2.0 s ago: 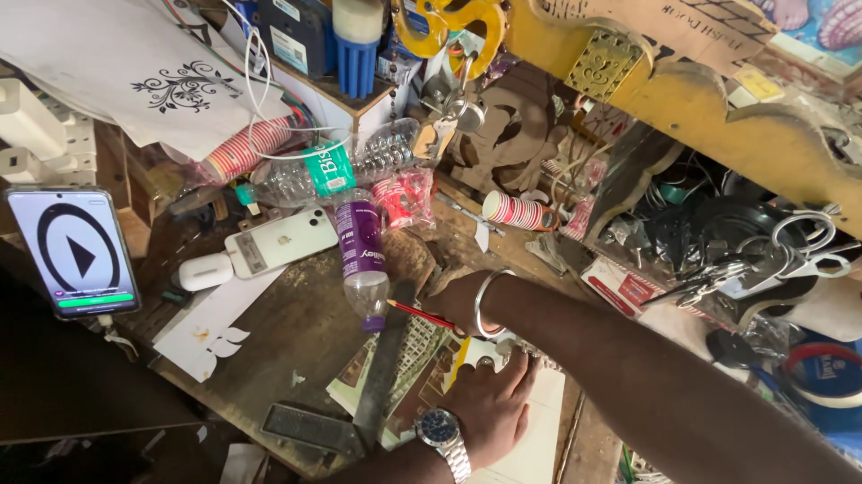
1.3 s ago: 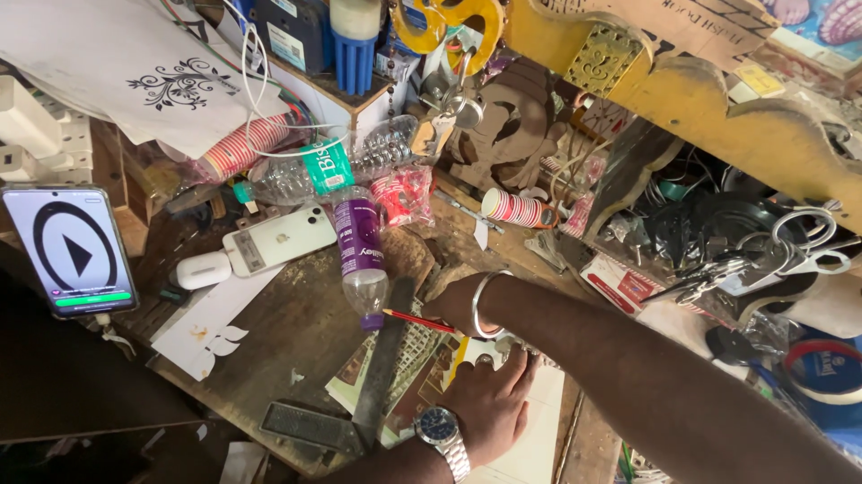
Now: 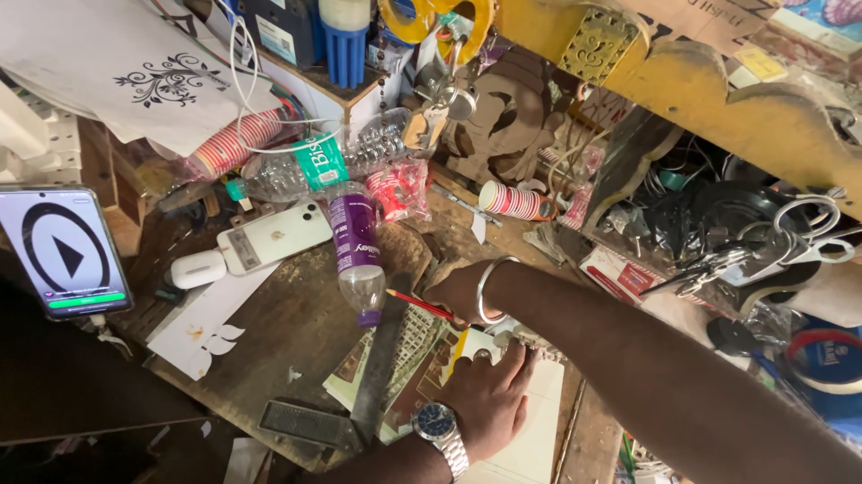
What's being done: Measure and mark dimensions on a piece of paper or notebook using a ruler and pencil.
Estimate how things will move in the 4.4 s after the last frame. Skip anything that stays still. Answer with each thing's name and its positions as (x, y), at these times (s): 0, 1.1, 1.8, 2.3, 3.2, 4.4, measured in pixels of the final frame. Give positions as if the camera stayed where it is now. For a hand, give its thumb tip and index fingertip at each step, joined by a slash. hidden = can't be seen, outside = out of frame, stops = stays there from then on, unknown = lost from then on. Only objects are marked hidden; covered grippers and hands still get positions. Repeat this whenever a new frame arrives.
red pencil: (423, 305) (421, 310) (421, 298) (642, 366) (617, 401) (659, 401)
right hand: (461, 326)/(445, 307) (462, 324)/(444, 314) (460, 320)/(447, 311) (687, 389)/(672, 385) (590, 393)/(595, 391) (651, 412)/(651, 393)

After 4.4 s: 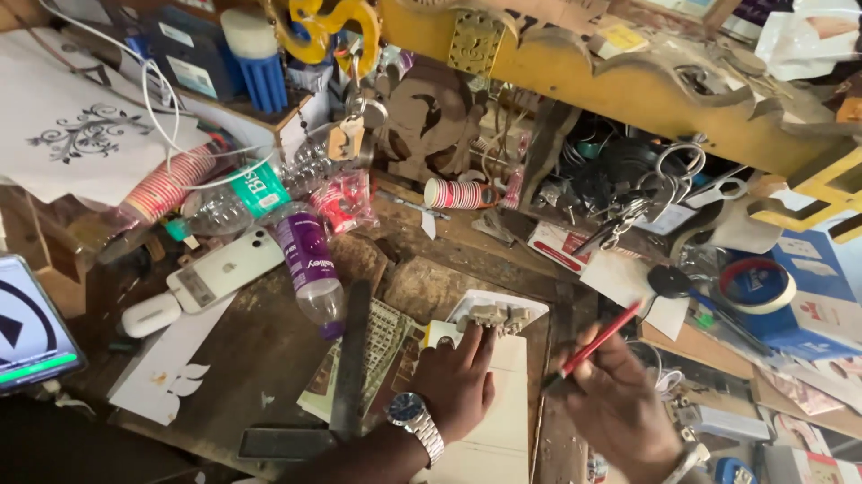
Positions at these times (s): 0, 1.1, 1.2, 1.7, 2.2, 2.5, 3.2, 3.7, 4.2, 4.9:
red pencil: (593, 344) (372, 315) (372, 317) (527, 300) (588, 405) (564, 380) (557, 372) (556, 373) (555, 374) (553, 407)
left hand: (489, 379)/(491, 327) (472, 373)/(474, 320) (473, 374)/(474, 319) (478, 373)/(481, 325) (489, 379)/(491, 327) (493, 384)/(497, 330) (494, 385)/(497, 332) (493, 385)/(497, 331) (493, 386)/(497, 332) (490, 386)/(489, 330)
right hand: (589, 356)/(585, 339) (413, 311)/(394, 314) (412, 315)/(394, 317) (551, 368)/(527, 326) (576, 404)/(571, 401) (545, 373)/(535, 361) (528, 352)/(522, 345) (528, 353)/(523, 346) (528, 353)/(522, 347) (530, 388)/(529, 375)

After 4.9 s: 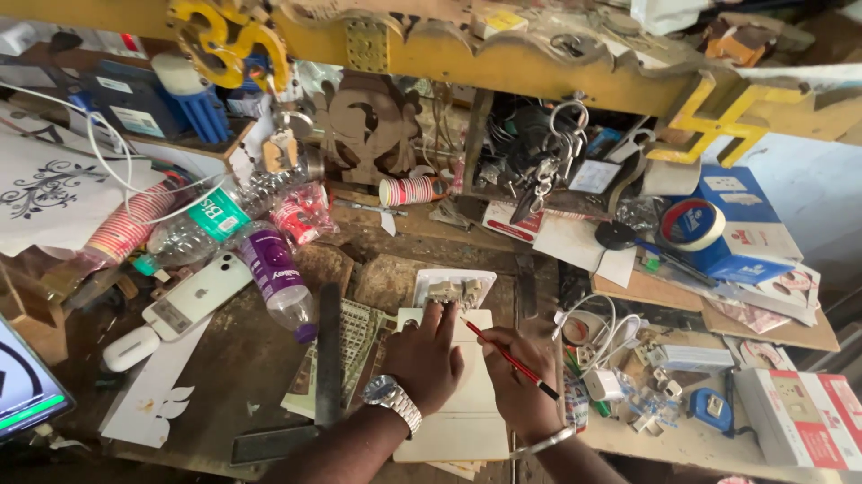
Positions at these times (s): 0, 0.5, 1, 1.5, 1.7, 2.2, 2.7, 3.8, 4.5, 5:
red pencil: (510, 358) hidden hidden hidden hidden hidden (487, 309) hidden (521, 370) (521, 370)
metal try square ruler: (329, 360) (329, 360) (329, 360) (329, 360) (329, 360) (329, 360) (329, 360) (324, 355) (402, 361) (438, 378)
cream rectangular board with pencil lines: (451, 384) (451, 384) (451, 384) (451, 384) (451, 384) (451, 384) (451, 384) (451, 384) (444, 370) (432, 377)
white electrical switch plate: (454, 290) (454, 290) (454, 290) (454, 290) (454, 290) (454, 290) (454, 290) (388, 259) (389, 274) (389, 274)
left hand: (457, 353)/(448, 304) (461, 350)/(444, 330) (455, 348)/(447, 335) (457, 347)/(446, 329) (457, 347)/(446, 327) (453, 338)/(444, 311) (449, 347)/(444, 297) (315, 435)/(301, 400) (394, 444)/(400, 412) (440, 443)/(412, 400)
right hand: (487, 345)/(486, 335) (392, 344)/(407, 332) (403, 328)/(406, 320) (403, 329)/(403, 318) (401, 331)/(403, 318) (396, 331)/(400, 318) (471, 354)/(462, 337) (421, 242)/(418, 241) (476, 421)/(490, 358) (470, 447)/(484, 375)

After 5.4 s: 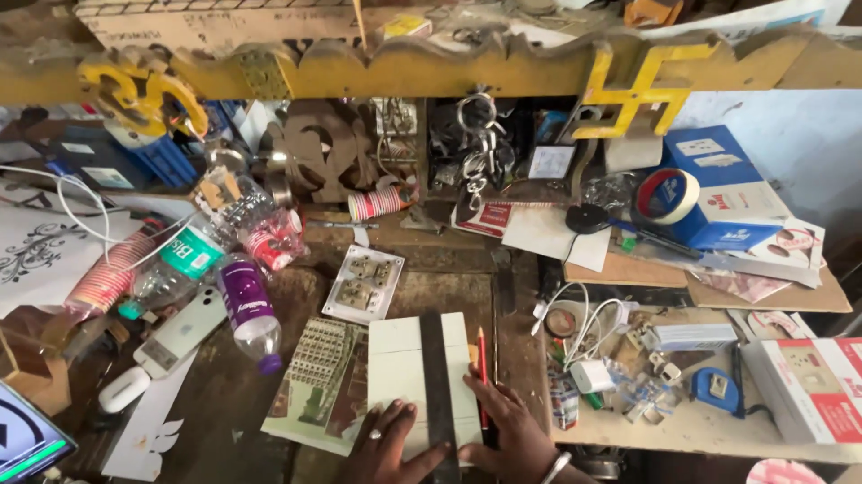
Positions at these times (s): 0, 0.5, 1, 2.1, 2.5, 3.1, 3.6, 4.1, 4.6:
red pencil: (482, 374) (533, 416) (507, 440) (494, 359) (492, 354) (508, 457) (477, 472) (455, 466) (469, 444)
left hand: (428, 463)/(441, 443) (426, 456)/(444, 434) outside/(448, 442) outside/(447, 440) (413, 482)/(447, 439) stops
right hand: (461, 456)/(469, 379) (538, 432)/(523, 417) (517, 438)/(522, 429) (496, 354)/(498, 358) (493, 352)/(500, 349) (510, 454)/(500, 431) (484, 466)/(485, 447) (474, 468)/(472, 444) (481, 439)/(477, 420)

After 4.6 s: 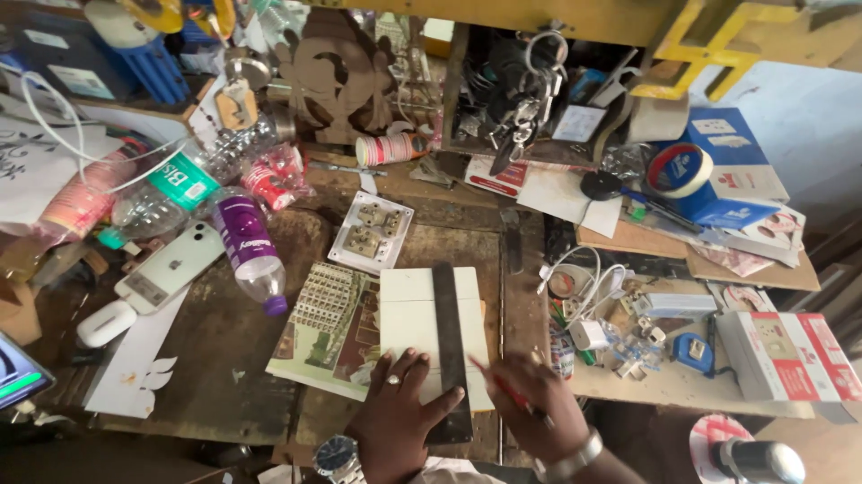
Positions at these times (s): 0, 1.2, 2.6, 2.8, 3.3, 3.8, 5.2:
red pencil: (509, 390) (529, 298) (462, 393) (462, 393) (462, 393) (481, 395) (427, 337)
metal try square ruler: (450, 342) (371, 332) (376, 322) (399, 357) (407, 347) (405, 344) (399, 347)
cream rectangular board with pencil lines: (434, 339) (452, 356) (413, 337) (402, 336) (395, 338) stops
left hand: (425, 432)/(458, 391) (366, 437)/(367, 401) (383, 410)/(383, 359) (387, 448)/(405, 408) (395, 425)/(412, 393) stops
right hand: (495, 390)/(490, 372) (498, 281)/(516, 276) (444, 410)/(464, 373) (440, 410)/(454, 376) (449, 418)/(446, 382) (474, 389)/(467, 360) (426, 332)/(426, 316)

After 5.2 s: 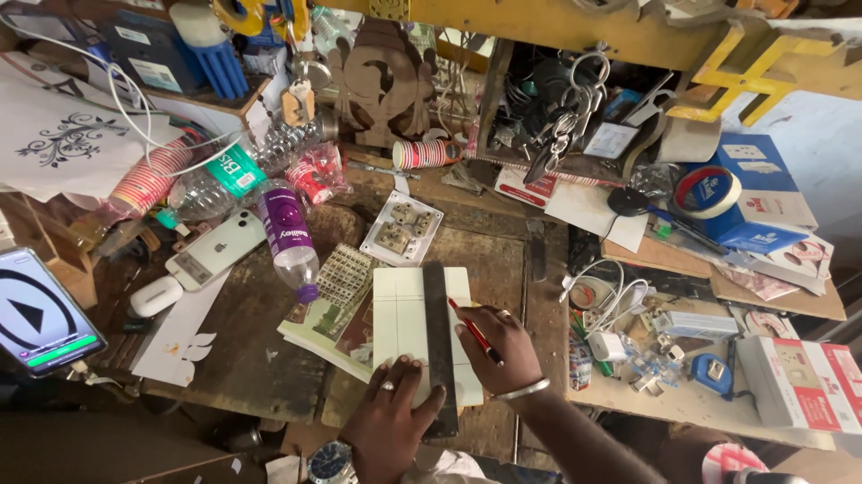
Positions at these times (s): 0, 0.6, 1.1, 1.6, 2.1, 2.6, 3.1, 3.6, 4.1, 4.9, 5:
red pencil: (475, 332) (495, 339) (508, 341) (471, 284) (567, 389) (573, 398) (543, 394) (490, 377) stops
metal try square ruler: (438, 343) (440, 345) (329, 355) (312, 322) stops
cream rectangular board with pencil lines: (424, 336) (424, 336) (424, 336) (432, 336) (467, 370) (478, 375) (469, 376) (479, 377) stops
left hand: (427, 419)/(437, 387) (428, 420)/(439, 385) (315, 447)/(316, 393) (365, 428)/(352, 388) (388, 364)/(392, 344) (227, 331)/(175, 316) (95, 297)/(6, 277) (397, 385)/(381, 340) (407, 390)/(393, 345) stops
right hand: (464, 331)/(464, 317) (474, 331)/(474, 307) (495, 334)/(490, 309) (452, 294)/(461, 257) (546, 375)/(555, 356) (556, 388)/(557, 363) (524, 381)/(517, 361) (457, 370)/(455, 358) stops

